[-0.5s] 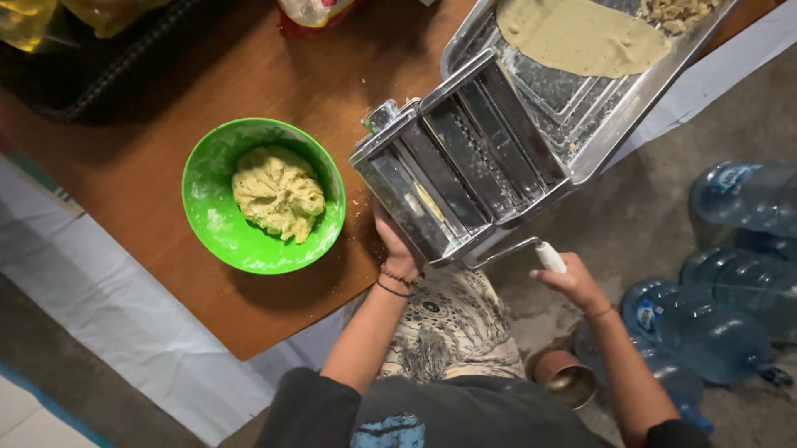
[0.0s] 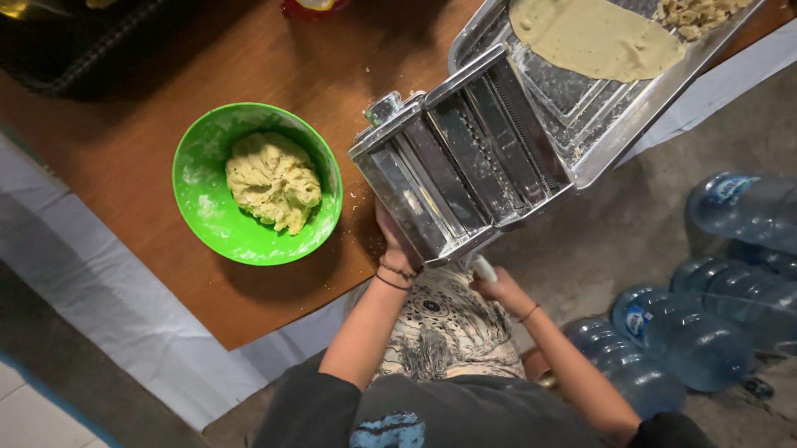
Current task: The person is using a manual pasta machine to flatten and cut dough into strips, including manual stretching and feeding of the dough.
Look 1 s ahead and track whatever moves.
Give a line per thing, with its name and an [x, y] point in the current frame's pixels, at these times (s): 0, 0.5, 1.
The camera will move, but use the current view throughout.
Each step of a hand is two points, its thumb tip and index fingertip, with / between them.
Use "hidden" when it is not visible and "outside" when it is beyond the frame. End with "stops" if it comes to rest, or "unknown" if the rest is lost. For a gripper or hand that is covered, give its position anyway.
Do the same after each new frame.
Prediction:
pasta machine crank with white handle: [478, 263] [420, 320] [468, 367]
right hand: [465, 286]/[477, 294] [434, 356]/[439, 354] [464, 414]/[482, 410]

